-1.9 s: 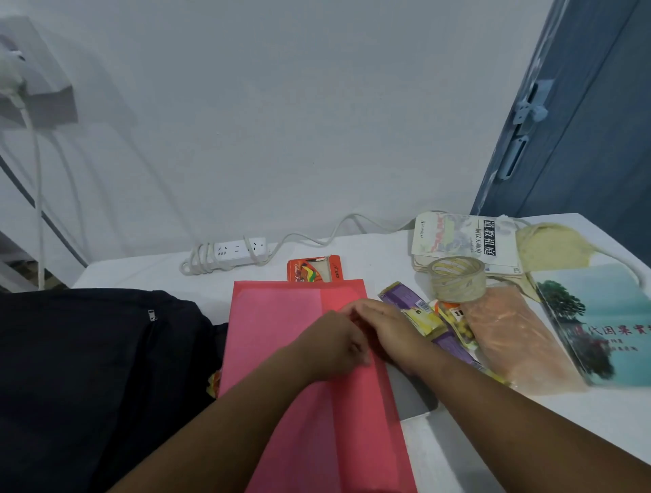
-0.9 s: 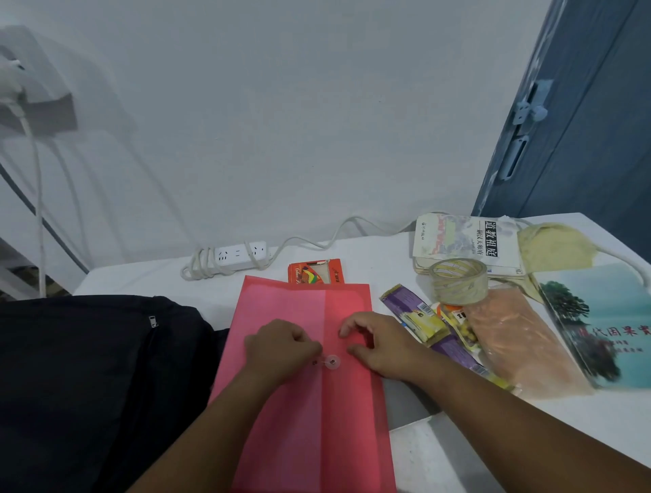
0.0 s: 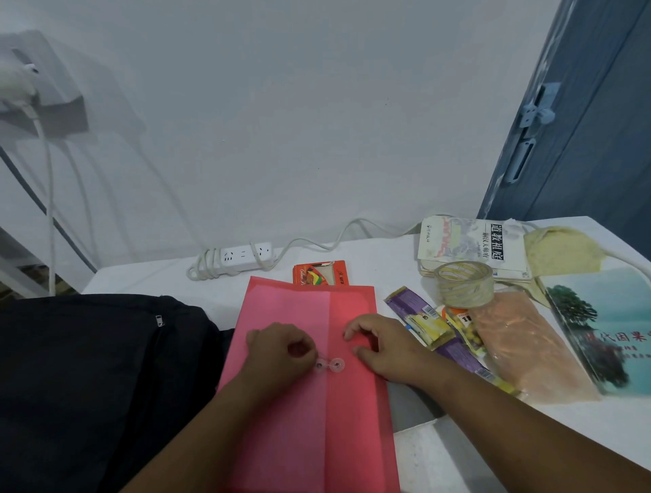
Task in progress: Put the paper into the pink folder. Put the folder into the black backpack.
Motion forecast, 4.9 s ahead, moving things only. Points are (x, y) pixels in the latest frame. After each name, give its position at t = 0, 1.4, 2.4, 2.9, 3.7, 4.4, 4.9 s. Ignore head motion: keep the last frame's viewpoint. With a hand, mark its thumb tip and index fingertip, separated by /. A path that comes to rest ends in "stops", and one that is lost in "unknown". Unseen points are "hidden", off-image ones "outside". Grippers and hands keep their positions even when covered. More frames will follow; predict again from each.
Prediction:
pink plastic folder: (311, 382) (310, 385) (303, 392) (242, 325) (312, 337) (272, 376) (199, 415)
black backpack: (96, 386) (96, 386) (96, 386) (96, 386) (74, 394) (101, 395) (125, 370)
left hand: (314, 351)/(316, 355) (322, 387)/(312, 389) (244, 367)/(239, 355) (191, 353)/(172, 340) (180, 425)/(171, 437) (69, 433)/(44, 374) (93, 474)/(60, 392)
right hand: (355, 350)/(346, 340) (353, 350)/(345, 342) (346, 354)/(354, 329) (349, 343)/(357, 328) (392, 337)/(392, 314) (341, 346)/(334, 324) (274, 367)/(250, 352)

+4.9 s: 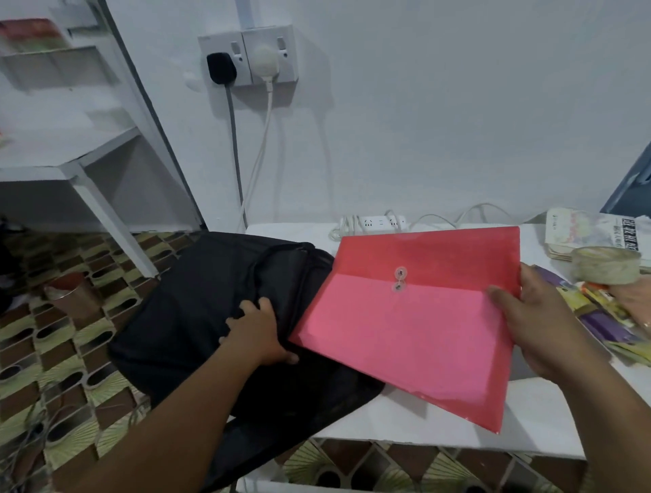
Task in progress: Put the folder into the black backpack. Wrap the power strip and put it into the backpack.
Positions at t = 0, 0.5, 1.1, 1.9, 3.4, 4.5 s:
pink plastic folder: (419, 318) (406, 331) (353, 306) (331, 311) (338, 337) hidden
black backpack: (234, 320) (232, 316) (230, 313) (238, 308) (253, 333) (239, 323)
left hand: (300, 364)/(264, 303) (275, 342)/(267, 313) (222, 313)/(232, 278) (246, 304)/(254, 273) (330, 303)/(309, 293) (386, 240)/(372, 218)
right hand: (492, 286)/(479, 269) (477, 307)/(460, 284) (424, 277)/(408, 256) (381, 290)/(366, 270) (358, 296)/(346, 279) (399, 222)/(398, 215)

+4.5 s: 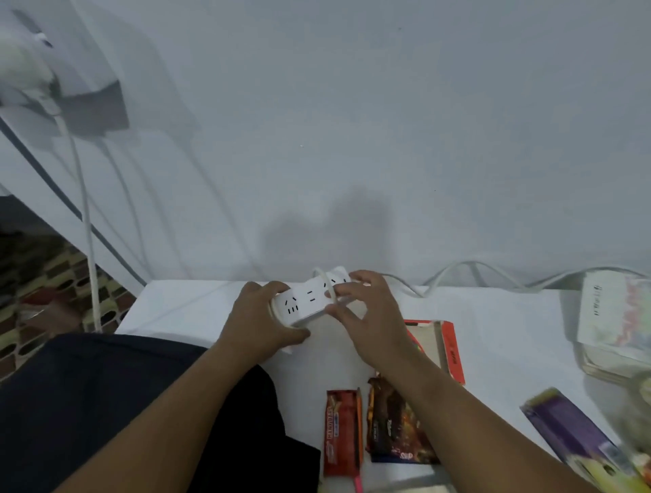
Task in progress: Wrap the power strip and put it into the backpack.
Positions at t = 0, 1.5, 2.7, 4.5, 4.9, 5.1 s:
white power strip with cord: (310, 298) outside (454, 481) outside outside (361, 467)
left hand: (308, 334)/(293, 292) outside outside/(454, 490) outside (414, 488)/(384, 422) (318, 387)/(365, 412)
right hand: (328, 305)/(328, 292) outside outside (488, 472)/(502, 455) (403, 409)/(447, 449) (387, 490)/outside

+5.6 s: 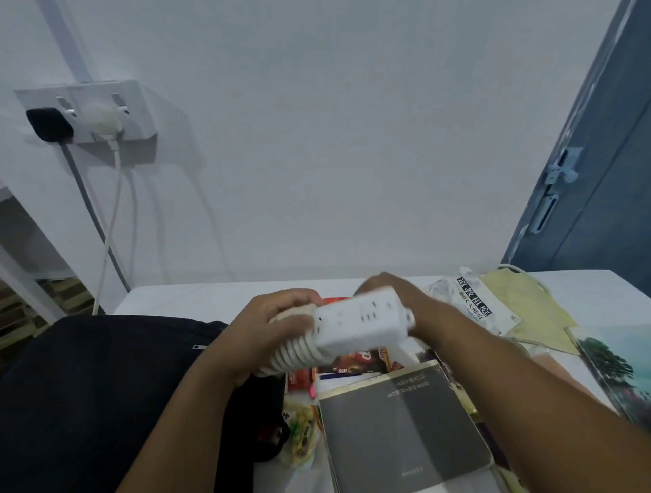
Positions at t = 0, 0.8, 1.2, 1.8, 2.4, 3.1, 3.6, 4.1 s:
white power strip with cord: (334, 331) (302, 278) (309, 290) (302, 293) (319, 305) (310, 307) (305, 285) (313, 314)
left hand: (315, 321)/(323, 316) (282, 261)/(300, 279) (293, 279)/(309, 278) (290, 275)/(303, 299) (304, 286)/(316, 283) (300, 277)/(320, 304) (296, 285)/(308, 285) (331, 296)/(336, 290)
right hand: (353, 331)/(366, 326) (329, 290)/(313, 281) (347, 297)/(378, 306) (337, 285)/(310, 263) (352, 292)/(386, 300) (334, 317)/(295, 278) (357, 273)/(380, 284) (336, 290)/(348, 308)

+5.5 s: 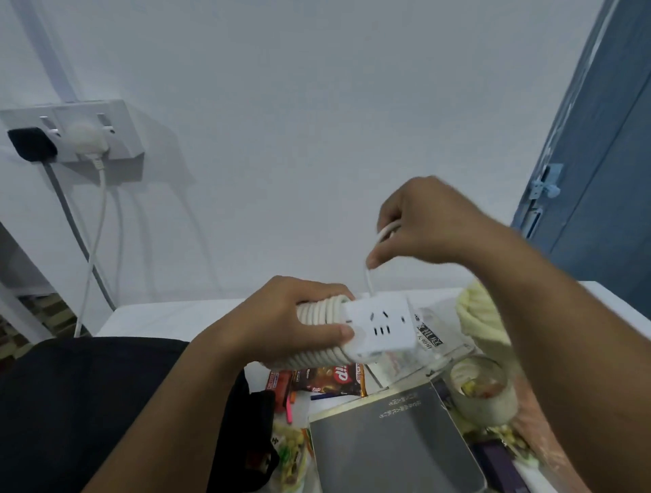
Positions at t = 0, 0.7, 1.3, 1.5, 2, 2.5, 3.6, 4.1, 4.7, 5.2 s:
black backpack: (112, 415) (112, 415) (112, 415) (112, 415) (112, 415) (112, 415) (112, 415) (112, 415) (112, 415) outside
white power strip with cord: (341, 332) (300, 334) (285, 332) (282, 366) (271, 387) (267, 401) (161, 476) (234, 420) (293, 415) (265, 439)
left hand: (352, 328)/(356, 310) (289, 291)/(313, 307) (284, 297)/(305, 305) (309, 336)/(310, 335) (258, 344)/(287, 338) (234, 350)/(279, 371) (187, 437)/(205, 411) (195, 363)/(239, 359) (280, 399)/(272, 364) (48, 434)/(71, 449)
right hand: (365, 269)/(386, 247) (330, 323)/(296, 300) (332, 321)/(369, 307) (327, 311)/(347, 296) (311, 354)/(275, 324) (301, 370)/(287, 365) (175, 419)/(236, 377) (209, 342)/(244, 327) (262, 351)/(269, 353) (210, 376)/(228, 403)

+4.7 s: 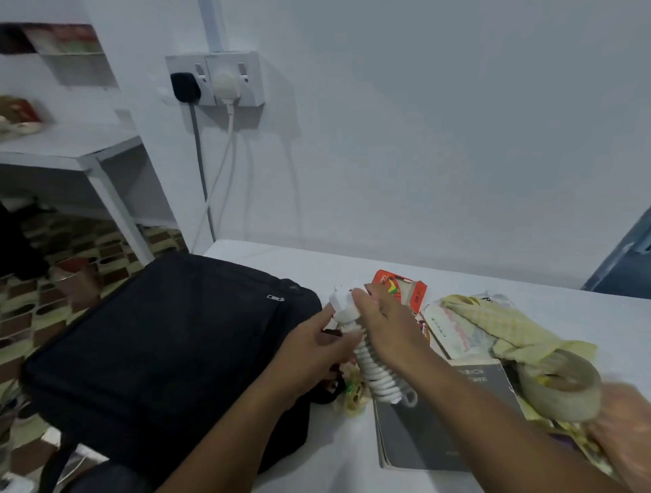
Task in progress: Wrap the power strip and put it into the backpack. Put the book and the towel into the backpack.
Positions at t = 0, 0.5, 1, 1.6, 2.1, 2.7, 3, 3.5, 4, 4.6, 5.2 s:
black backpack: (173, 356) (191, 368) (181, 364) (185, 360) (155, 350) (163, 347) (167, 346) (163, 335) (170, 338) (213, 351) (218, 351)
white power strip with cord: (370, 348) (343, 360) (218, 384) (206, 388) (168, 401) (160, 378) hidden hidden hidden hidden hidden
gray notebook: (442, 417) (442, 417) (442, 417) (442, 417) (442, 417) (442, 417) (442, 417) (442, 417) (442, 417) (451, 419) (442, 395)
left hand: (364, 330)/(360, 300) (186, 311)/(199, 326) (77, 305)/(92, 292) (129, 350)/(132, 348) (102, 305)/(116, 304) (115, 301)/(121, 305) (133, 291)/(128, 295) (121, 290)/(126, 285) (158, 284)/(148, 286) (298, 341)/(282, 321) (313, 359)/(294, 337)
right hand: (354, 287)/(353, 294) (309, 296)/(314, 326) (162, 352)/(194, 355) (162, 344)/(200, 354) (113, 374)/(144, 359) (158, 411)/(161, 348) (115, 413)/(144, 375) (142, 394)/(146, 384) (190, 367)/(199, 343) (432, 369)/(442, 349) (483, 355)/(478, 347)

